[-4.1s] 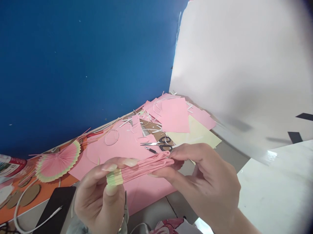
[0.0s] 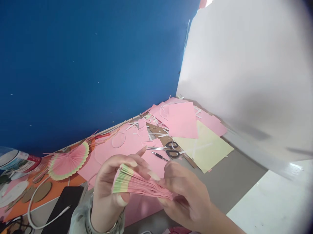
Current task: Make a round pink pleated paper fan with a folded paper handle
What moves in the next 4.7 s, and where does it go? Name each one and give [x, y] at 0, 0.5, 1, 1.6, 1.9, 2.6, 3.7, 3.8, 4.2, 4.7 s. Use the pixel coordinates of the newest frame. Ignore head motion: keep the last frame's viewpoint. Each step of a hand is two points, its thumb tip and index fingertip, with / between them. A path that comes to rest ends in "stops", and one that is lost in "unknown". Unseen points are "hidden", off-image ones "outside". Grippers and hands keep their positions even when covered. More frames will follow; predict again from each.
pink pleated paper fan with yellow rim: [137, 184] [142, 173] [146, 176] [147, 174] [143, 177] [134, 165] [132, 146] [129, 144] [134, 138] [133, 136]
left hand: [124, 202]/[132, 168] [134, 170]/[136, 164] [139, 175]/[144, 169] [130, 164]/[134, 160] [129, 166]/[134, 158] [124, 157]/[123, 141] [112, 143]/[117, 136] [109, 137]/[112, 133] [108, 141]/[105, 133] [114, 140]/[109, 127]
right hand: [165, 195]/[159, 190] [153, 187]/[152, 177] [152, 180]/[152, 180] [159, 190]/[159, 178] [161, 183]/[160, 187] [154, 178]/[154, 164] [154, 144]/[156, 145] [152, 149]/[154, 149] [150, 151]/[151, 149] [157, 143]/[153, 140]

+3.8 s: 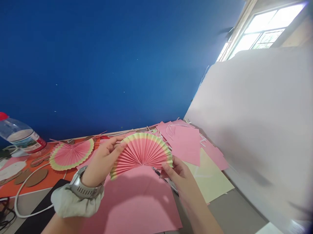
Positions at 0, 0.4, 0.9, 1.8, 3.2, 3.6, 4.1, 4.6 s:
pink pleated paper fan with yellow rim: [142, 153] [147, 149] [147, 147] [142, 146] [152, 144] stops
left hand: [129, 142]/[129, 139] [126, 145]/[122, 137] [131, 146]/[127, 132] [135, 159]/[125, 145] [152, 160]/[151, 160] [155, 165]/[156, 164] [149, 163]/[152, 161] [153, 164]/[155, 158]
right hand: [163, 163]/[163, 164] [158, 165]/[158, 163] [168, 160]/[163, 156] [141, 160]/[139, 150] [155, 160]/[150, 155] [155, 160]/[152, 154] [157, 159]/[154, 150] [156, 159]/[152, 153]

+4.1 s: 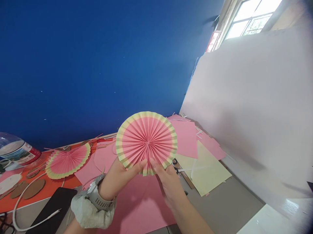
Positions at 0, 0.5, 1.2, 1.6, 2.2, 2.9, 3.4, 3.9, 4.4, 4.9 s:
pink pleated paper fan with yellow rim: [147, 142] [148, 142] [151, 148] [135, 168] [132, 187] [132, 183] [125, 181] [129, 166] stops
thin curved yellow paper strip: [93, 185] [93, 185] [93, 185] [93, 185] [93, 185] [93, 185] [93, 185] [93, 185] [98, 178] [142, 192]
left hand: [145, 162]/[148, 160] [148, 163]/[151, 156] [154, 161]/[153, 150] [138, 181]/[140, 176] [134, 196]/[130, 204] [123, 202]/[127, 204] [128, 213]/[128, 194] [132, 199]/[130, 180] [97, 180]/[96, 179] [136, 201]/[138, 214]
right hand: [151, 157]/[149, 148] [151, 157]/[147, 152] [158, 161]/[152, 156] [160, 169]/[149, 167] [141, 186]/[135, 184] [142, 211]/[143, 203] [145, 203]/[139, 187] [144, 218]/[138, 192] [151, 195]/[144, 185] [147, 203]/[145, 196]

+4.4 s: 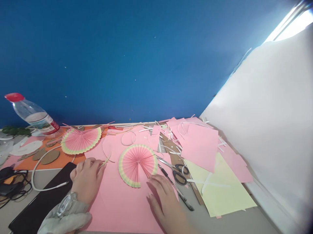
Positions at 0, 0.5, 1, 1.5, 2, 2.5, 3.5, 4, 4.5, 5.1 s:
thin curved yellow paper strip: [104, 163] [146, 192] [104, 171] [102, 172] [100, 174] [98, 176] stops
left hand: [103, 164]/[102, 163] [138, 198]/[137, 211] [98, 180]/[98, 183] [118, 187]/[119, 172] [128, 190]/[128, 171] [135, 201]/[139, 180] [132, 197]/[139, 180] [131, 197]/[139, 181] [132, 197]/[132, 176] [132, 198]/[134, 179]
right hand: [153, 195]/[148, 183] [149, 205]/[147, 196] [170, 178]/[166, 187] [163, 187]/[160, 189] [153, 207]/[147, 185] [154, 205]/[149, 185] [165, 195]/[161, 185] [205, 167]/[202, 162] [173, 185]/[170, 169] [161, 183]/[157, 172]

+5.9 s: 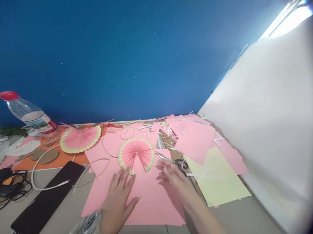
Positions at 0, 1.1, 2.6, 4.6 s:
narrow rectangular pink paper piece: [155, 133] [158, 113] [141, 178] [52, 181]
large pink paper sheet: [112, 151] [112, 151] [112, 151] [118, 176]
left hand: [134, 193]/[136, 176] [134, 192]/[136, 176] [131, 184]/[131, 185] [60, 165]/[61, 173]
right hand: [165, 164]/[160, 160] [163, 127]/[158, 119] [145, 185]/[151, 191] [126, 224]/[119, 198]

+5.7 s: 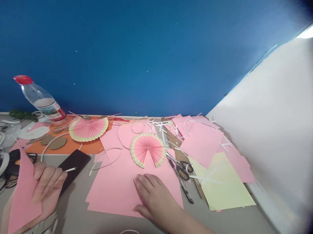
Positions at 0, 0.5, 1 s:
right hand: [135, 205]/[134, 180] [130, 186]/[124, 180] [157, 187]/[145, 181]

